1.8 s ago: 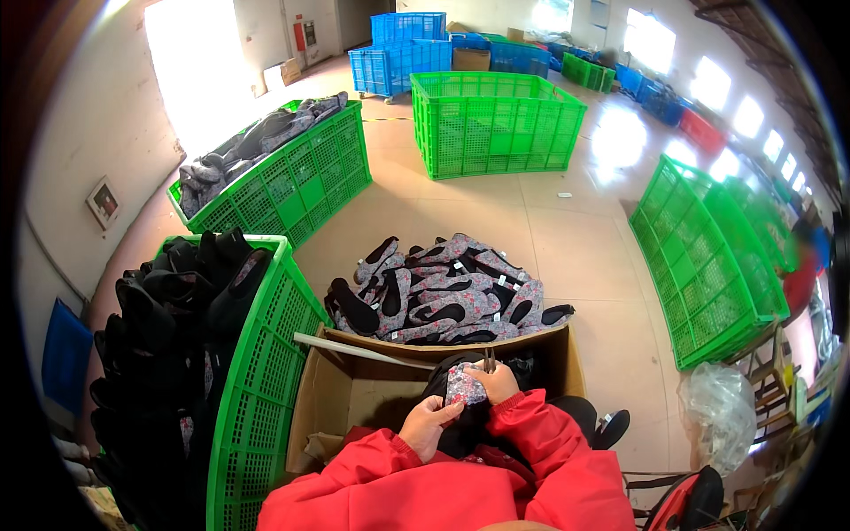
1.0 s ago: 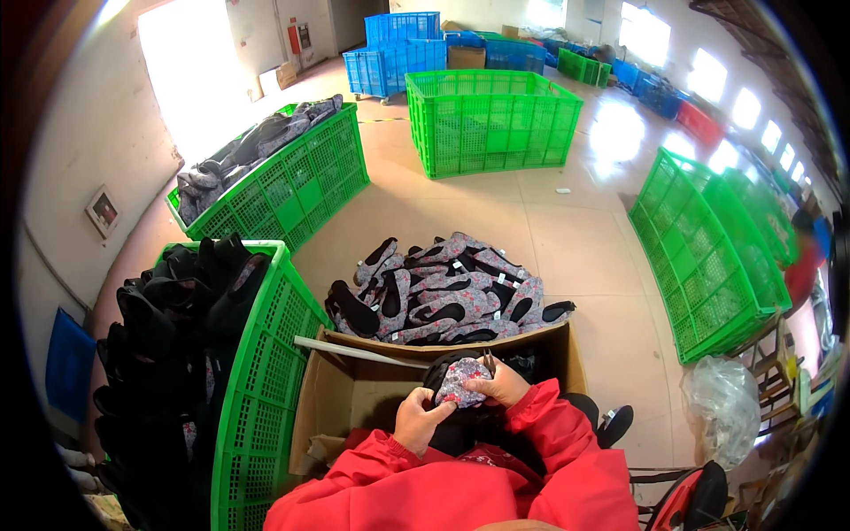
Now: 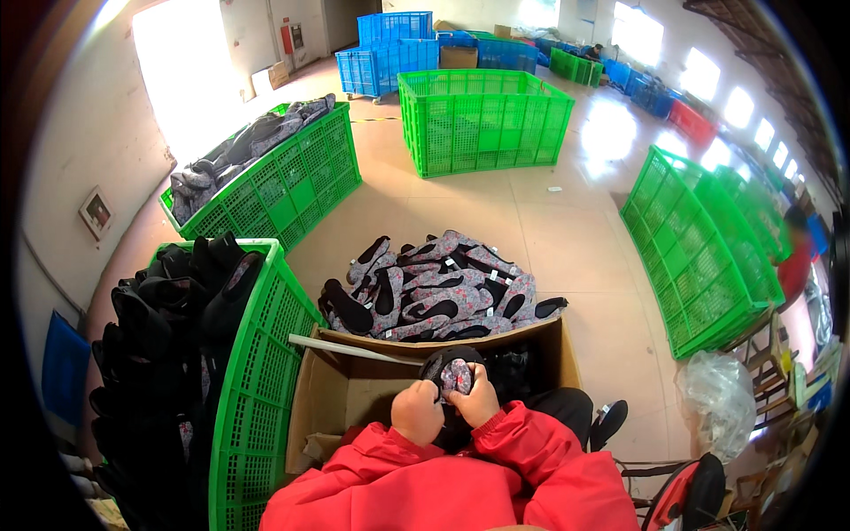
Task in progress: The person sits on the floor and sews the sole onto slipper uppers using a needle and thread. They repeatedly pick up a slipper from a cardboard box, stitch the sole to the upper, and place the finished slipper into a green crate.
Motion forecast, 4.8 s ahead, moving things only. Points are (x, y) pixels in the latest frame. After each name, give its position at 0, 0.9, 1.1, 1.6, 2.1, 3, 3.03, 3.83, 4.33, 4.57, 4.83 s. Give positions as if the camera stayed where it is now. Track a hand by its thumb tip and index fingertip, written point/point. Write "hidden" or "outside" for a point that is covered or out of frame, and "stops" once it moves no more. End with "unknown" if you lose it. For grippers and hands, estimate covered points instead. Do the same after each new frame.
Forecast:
black slipper with floral lining: (456, 381) (455, 385) (459, 379) (443, 376) (432, 382) (420, 372) stops
small thread snips: (481, 367) (480, 375) (481, 370) (468, 369) (458, 360) (445, 377) stops
left hand: (434, 399)/(432, 397) (453, 409)/(451, 380) (460, 398)/(450, 381) (450, 401)/(434, 380) (433, 409)/(422, 389) (404, 364)/(402, 365) (404, 363)/(402, 364) (407, 359)/(401, 356) (407, 366)/(401, 362) (406, 366)/(398, 362) (402, 364)/(393, 360)
right hand: (447, 392)/(464, 368) (469, 373)/(462, 376) (466, 377)/(466, 373) (450, 381)/(455, 376) (449, 371)/(453, 354) (438, 388)/(448, 380) stops

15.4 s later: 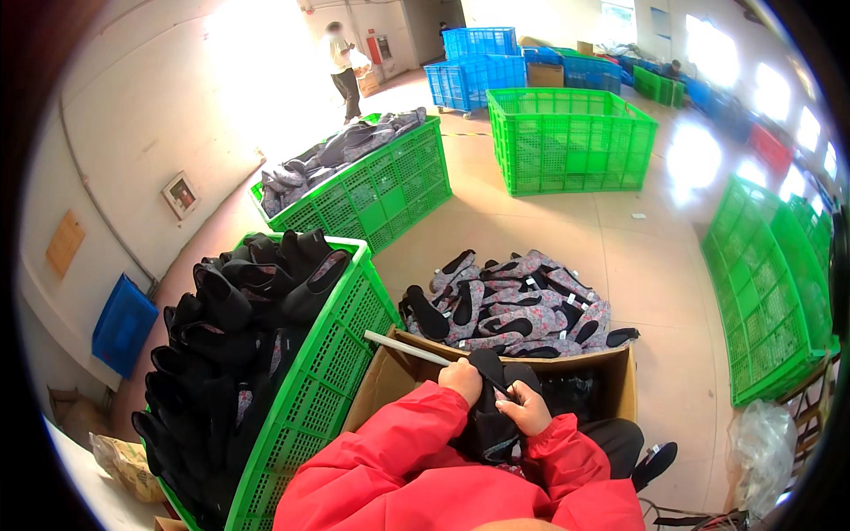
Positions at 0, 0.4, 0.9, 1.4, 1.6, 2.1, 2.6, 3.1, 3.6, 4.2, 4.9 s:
black slipper with floral lining: (487, 386) (487, 386) (488, 386) (493, 386) (497, 382) (513, 379) (506, 391) (507, 400) (499, 395) (511, 395) (524, 421)
small thread snips: (509, 396) (508, 394) (509, 394) (516, 399) (519, 404) (534, 413) (537, 422) (552, 403) (547, 406) (551, 407) hidden
left hand: (471, 374)/(466, 376) (471, 375)/(465, 375) (472, 374)/(466, 375) (473, 375)/(470, 378) (479, 387)/(482, 378) (496, 408)/(509, 391) (499, 460)/(504, 448) (489, 466)/(484, 462) (496, 430)/(501, 417) (541, 378)/(550, 384) (546, 410)/(563, 419)
right hand: (499, 404)/(506, 404) (499, 404)/(507, 403) (499, 404)/(507, 403) (504, 406)/(512, 405) (508, 413)/(514, 409) (517, 422)/(521, 412) (519, 429)/(528, 420) (536, 408)/(548, 400) (534, 410)/(543, 407) (538, 409)/(544, 407) (592, 407)/(573, 407)

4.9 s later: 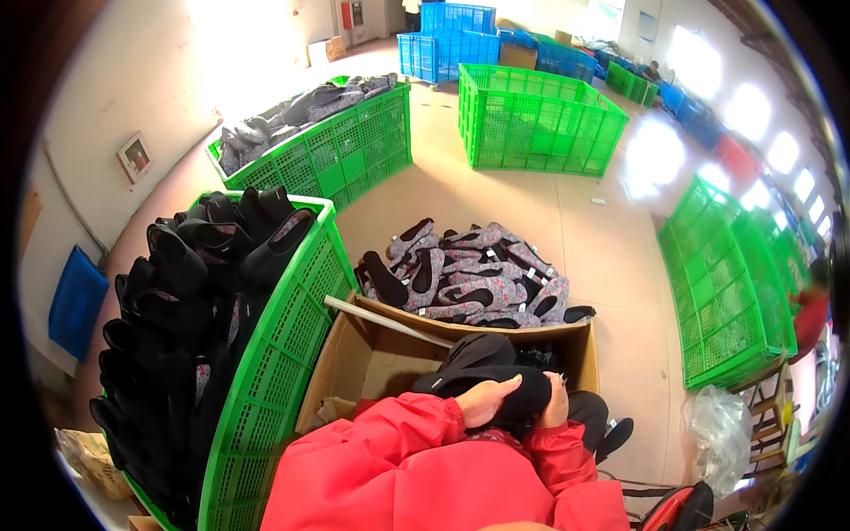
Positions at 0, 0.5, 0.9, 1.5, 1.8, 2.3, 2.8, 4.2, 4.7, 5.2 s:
black slipper with floral lining: (494, 390) (514, 392) (530, 401) (420, 332) (174, 263) (178, 321) (172, 322) hidden hidden hidden
small thread snips: hidden hidden hidden (550, 403) (551, 404) (548, 403) (545, 403) (590, 433) (588, 440) (589, 441)
left hand: (517, 379)/(533, 388) (517, 396)/(519, 382) (484, 394)/(481, 389) (365, 335)/(379, 348) (194, 328)/(200, 320) (223, 339)/(215, 339) (221, 311)/(205, 298) (442, 292)/(425, 297) (574, 321)/(562, 316) (591, 333)/(588, 336)
right hand: (561, 377)/(541, 377) (565, 373)/(557, 376) (598, 374)/(575, 370) (545, 396)/(536, 401) (540, 398)/(534, 401) (538, 399)/(533, 401) (537, 399)/(531, 399) (578, 427)/(574, 425) stops

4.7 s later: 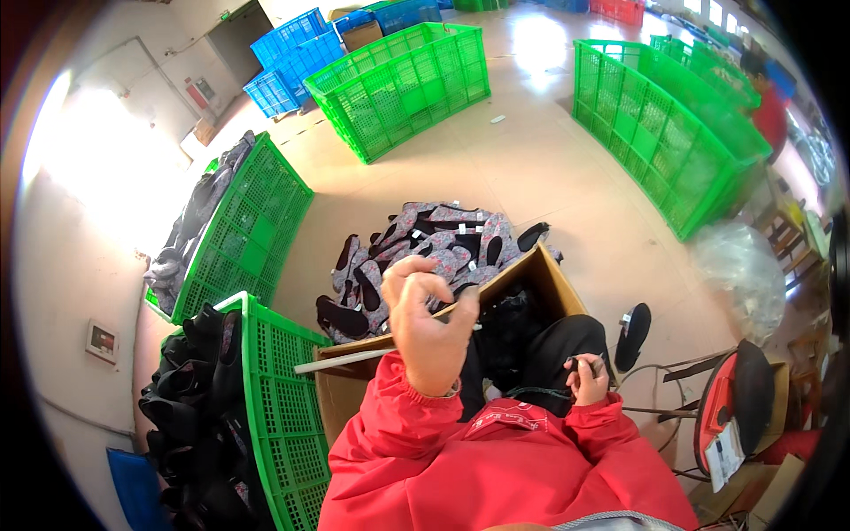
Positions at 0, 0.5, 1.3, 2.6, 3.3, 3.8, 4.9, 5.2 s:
left hand: (468, 293)/(443, 300) (499, 291)/(489, 303) (498, 247)/(494, 250) (563, 195)/(564, 185) (501, 255)/(496, 247) (406, 356)/(403, 362) (364, 327)/(360, 335) (366, 324)/(362, 333)

